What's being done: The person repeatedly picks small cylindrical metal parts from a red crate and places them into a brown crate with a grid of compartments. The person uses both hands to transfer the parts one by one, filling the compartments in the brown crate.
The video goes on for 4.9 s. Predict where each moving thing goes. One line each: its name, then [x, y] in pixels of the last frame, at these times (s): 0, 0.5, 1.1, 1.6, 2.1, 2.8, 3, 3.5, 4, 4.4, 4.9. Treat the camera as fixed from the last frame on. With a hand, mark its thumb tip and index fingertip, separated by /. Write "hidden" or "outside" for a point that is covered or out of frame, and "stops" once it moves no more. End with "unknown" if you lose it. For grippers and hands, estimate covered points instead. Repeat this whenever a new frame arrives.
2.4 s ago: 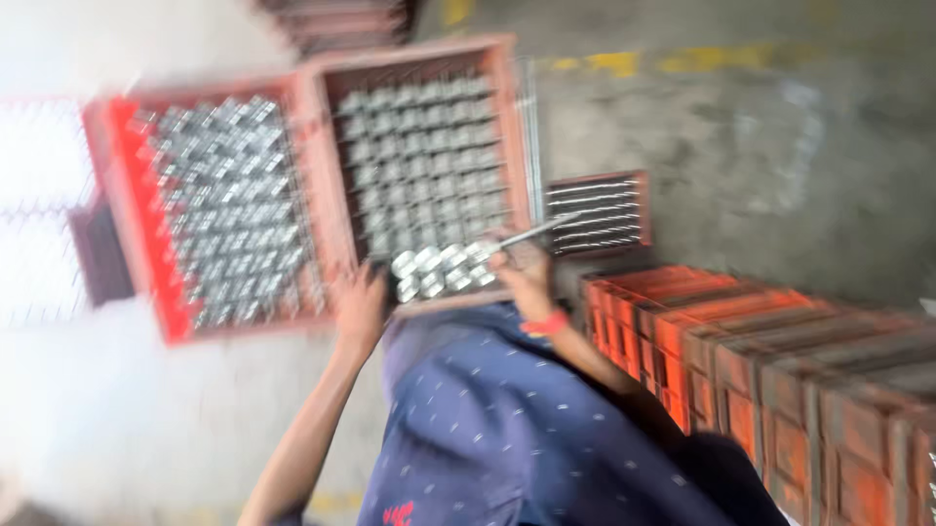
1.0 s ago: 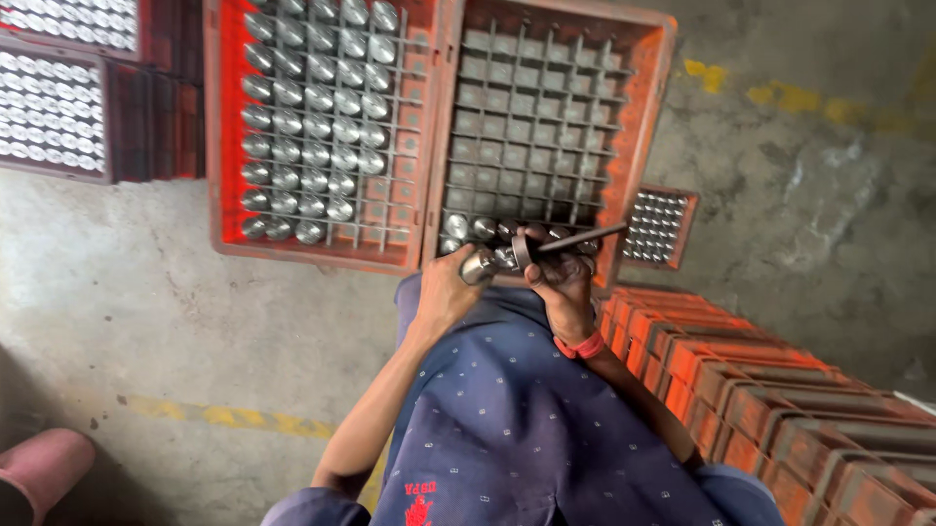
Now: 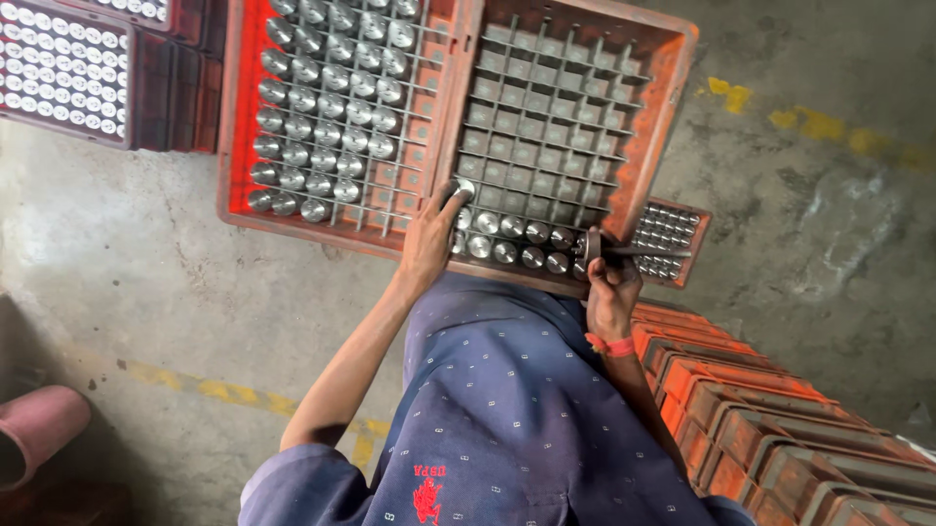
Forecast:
metal gauge with round head and long rod: [614, 248] [568, 243] [555, 254] [566, 278] [629, 250] [577, 245] [565, 235] [577, 254] [585, 258] [565, 261] [559, 260]
shiny metal cylinder: [347, 191] [356, 190] [362, 208] [519, 287] [487, 223] [491, 195] stops
shiny metal cylinder: [382, 146] [382, 146] [382, 146] [382, 146] [382, 146] [382, 146] [383, 143] [361, 161] [373, 186] [373, 223] [499, 265]
left hand: [447, 218]/[462, 189] [367, 204]/[347, 180] [396, 225]/[380, 196] [521, 302]/[519, 277] [496, 241]/[489, 203] [395, 164]/[371, 126] [408, 154]/[389, 123] [388, 176]/[373, 152] [397, 183]/[370, 189] [420, 239]/[399, 217] [490, 275]/[493, 251]
right hand: [593, 260]/[602, 236] [543, 254]/[552, 228] [531, 270]/[538, 242] [541, 300]/[547, 260] [601, 260]/[609, 235] [551, 257]/[563, 229] [541, 249]/[549, 223] [552, 273]/[561, 241] [561, 280]/[570, 246] [540, 279]/[549, 246] [531, 278]/[545, 241]

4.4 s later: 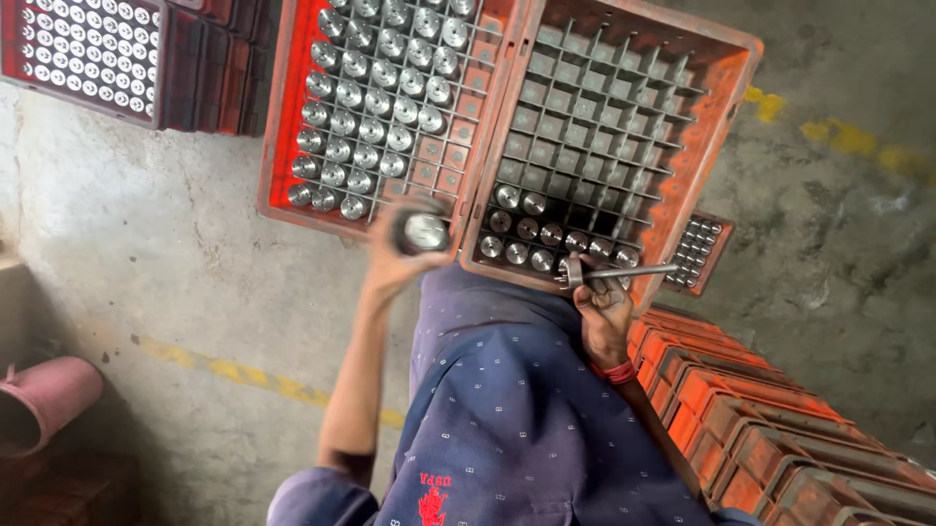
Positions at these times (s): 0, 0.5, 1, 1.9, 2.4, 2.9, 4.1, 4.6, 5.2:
metal gauge with round head and long rod: [600, 272] [599, 273] [657, 258] [610, 258] [585, 262] [610, 297] [633, 272] [599, 252] [606, 290]
shiny metal cylinder: [423, 231] [541, 276] [550, 248] [562, 210] stops
shiny metal cylinder: [392, 165] [392, 165] [392, 165] [398, 164] [435, 210] [561, 302] [588, 218] stops
shiny metal cylinder: [399, 139] [399, 139] [399, 139] [399, 139] [399, 139] [399, 139] [403, 136] [390, 180] [556, 295]
left hand: [459, 244]/[439, 220] [523, 282]/[529, 258] [521, 261]/[536, 232] [408, 175]/[389, 151] [468, 219]/[460, 212] [558, 313]/[559, 283] [423, 142]/[398, 115] [431, 192]/[410, 170] [555, 307]/[560, 275]
right hand: [573, 289]/[584, 255] [570, 291]/[585, 253] [623, 268]/[638, 240] [581, 266]/[594, 240] [558, 279]/[570, 247] [579, 320]/[590, 280] [601, 282]/[623, 253] [568, 267]/[582, 239] [578, 312]/[586, 272]

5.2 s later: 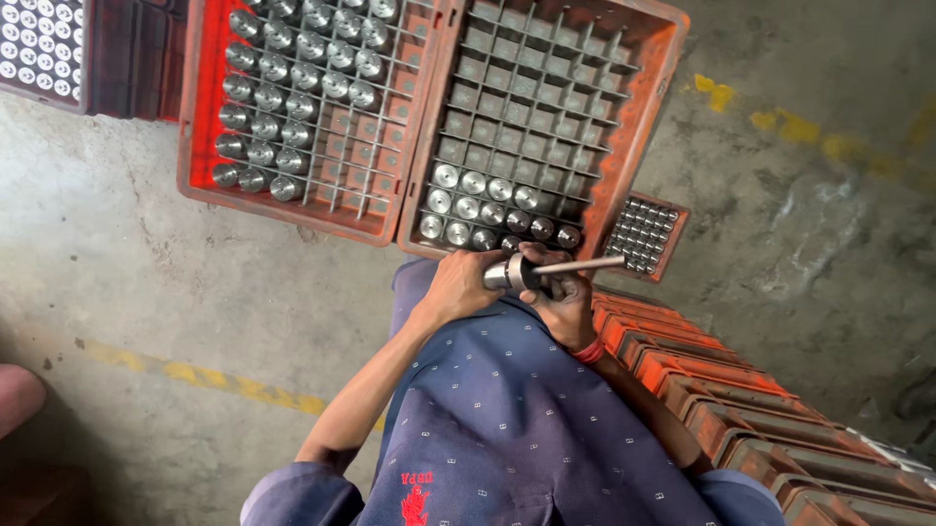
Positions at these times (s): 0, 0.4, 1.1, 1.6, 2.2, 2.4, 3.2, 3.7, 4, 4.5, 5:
metal gauge with round head and long rod: [547, 269] [619, 249] [593, 253] [546, 236] [526, 231] [539, 248] [635, 247] [592, 243] [563, 227] [519, 230] [546, 261]
shiny metal cylinder: [496, 275] [527, 238] [552, 203] stops
shiny metal cylinder: [285, 187] [285, 187] [284, 186] [284, 186] [455, 239] [491, 256] [574, 214] stops
shiny metal cylinder: [295, 134] [295, 134] [295, 134] [295, 134] [295, 134] [295, 134] [295, 134] [295, 134] [295, 138] [442, 236] [498, 266]
left hand: [501, 290]/[506, 258] [523, 258]/[524, 218] [339, 195]/[318, 175] [313, 202]/[277, 178] [465, 244]/[454, 227] [492, 267]/[486, 246] [525, 238]/[550, 220] [323, 144]/[288, 113] [317, 148]/[288, 120] [455, 240]/[449, 225] [491, 279]/[497, 251]
right hand: [520, 293]/[528, 251] [583, 264]/[599, 233] [563, 262]/[580, 234] [519, 256]/[530, 223] [500, 257]/[510, 221] [510, 269]/[521, 233] [609, 254]/[626, 230] [564, 249]/[580, 224] [537, 240]/[549, 212] [494, 254]/[504, 217] [514, 287]/[523, 246]

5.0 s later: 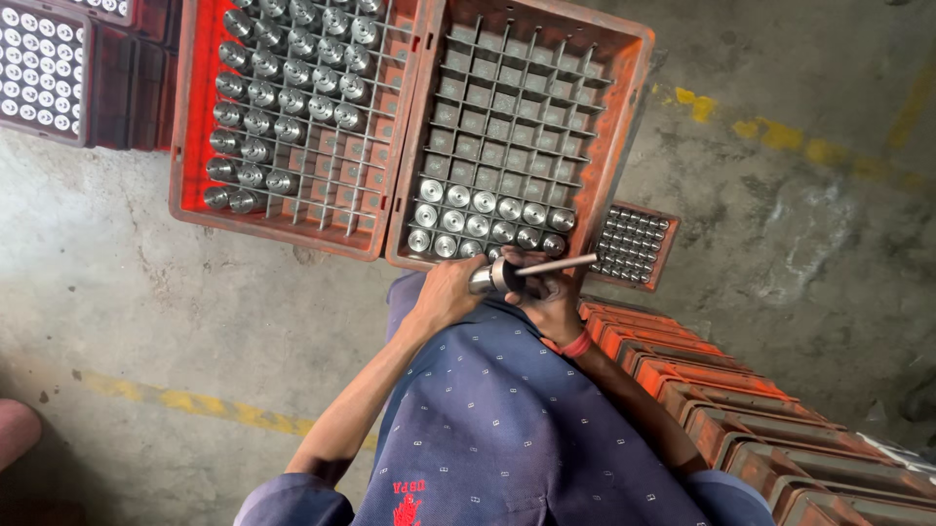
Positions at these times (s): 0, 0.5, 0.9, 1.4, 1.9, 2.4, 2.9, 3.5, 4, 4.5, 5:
metal gauge with round head and long rod: [532, 270] [532, 256] [577, 232] [561, 248] [532, 234] [532, 262] [567, 297] [626, 280] [665, 228] [674, 222] [715, 266]
shiny metal cylinder: [484, 278] [488, 271] [447, 203] [435, 163] stops
shiny metal cylinder: [281, 181] [281, 181] [281, 181] [281, 181] [279, 191] [464, 278] [517, 318] [463, 171] stops
left hand: [481, 292]/[486, 264] [486, 290]/[483, 267] [457, 229]/[448, 193] [392, 199]/[394, 183] [302, 204]/[272, 184] [474, 285]/[467, 268] [523, 341]/[503, 315] [408, 219]/[414, 199] [192, 140]/[170, 120] [228, 138]/[222, 135] [300, 151]/[280, 132]
right hand: [502, 298]/[509, 257] [503, 287]/[506, 249] [544, 244]/[558, 218] [532, 258]/[550, 231] [506, 251]/[517, 220] [509, 292]/[518, 252] [557, 323]/[549, 284] [633, 283]/[621, 269] [665, 207]/[665, 212] [651, 197]/[658, 186] [748, 236]/[719, 224]

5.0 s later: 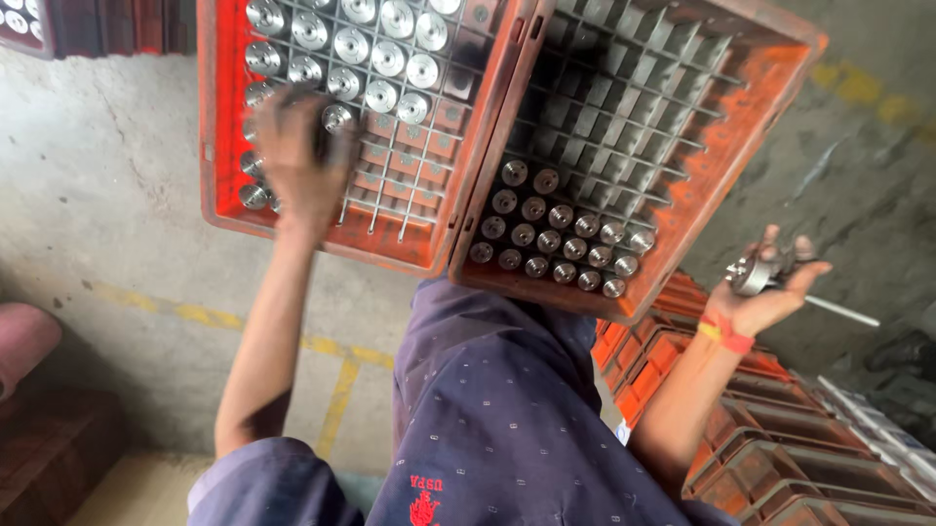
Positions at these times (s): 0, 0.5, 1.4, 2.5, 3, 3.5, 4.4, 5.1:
metal gauge with round head and long rod: [782, 286] [629, 255] [619, 300] [657, 267] [650, 250] [618, 254] [688, 236] [670, 259]
shiny metal cylinder: [412, 108] [414, 98] [574, 305] [573, 189] stops
shiny metal cylinder: [380, 96] [380, 96] [380, 96] [380, 96] [379, 83] [506, 209] [572, 225] [599, 195]
left hand: [340, 119]/[317, 95] [425, 104]/[397, 68] [561, 303]/[563, 279] [491, 195]/[500, 180] [387, 80]/[360, 42] [529, 201]/[512, 192] [547, 242]/[548, 198] [381, 134]/[372, 116]
right hand: [830, 265]/[799, 242] [660, 227]/[642, 226] [604, 263]/[602, 250] [665, 243]/[663, 230] [659, 227]/[632, 236] [610, 233]/[614, 223] [676, 208]/[671, 203] [700, 242]/[683, 244]

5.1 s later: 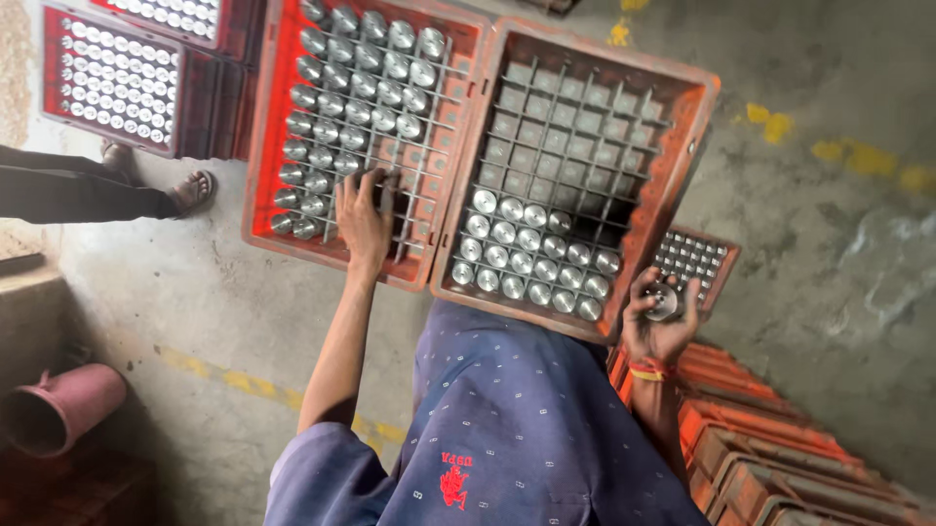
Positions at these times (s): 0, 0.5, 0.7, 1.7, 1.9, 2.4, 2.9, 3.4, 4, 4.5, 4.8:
metal gauge with round head and long rod: [663, 301] [639, 273] [633, 259] [628, 257] [616, 253] [611, 229] [609, 232] [620, 279] [677, 295] [636, 261] [627, 243]
shiny metal cylinder: [347, 164] [347, 164] [347, 164] [350, 155] [351, 150] [478, 198] [563, 253] [572, 297] [592, 227] hidden hidden
shiny metal cylinder: [409, 126] [409, 126] [409, 126] [409, 126] [409, 126] [409, 126] [409, 126] [409, 126] [409, 126] [415, 123] [438, 139]
left hand: [392, 190]/[385, 176] [441, 206]/[435, 194] [444, 198]/[440, 185] [376, 157]/[347, 127] [378, 148]/[347, 120] [504, 202]/[501, 199] [564, 270]/[571, 234] [573, 320]/[570, 284] [511, 209]/[520, 187] [440, 127]/[413, 92] [480, 147]/[461, 110]
right hand: [691, 284]/[672, 285] [644, 247]/[625, 246] [635, 229]/[617, 230] [625, 233]/[613, 233] [613, 230]/[603, 229] [601, 205]/[591, 202] [592, 207]/[589, 198] [599, 261]/[599, 256] [690, 267]/[684, 260] [643, 236]/[627, 231] [619, 207]/[606, 202]

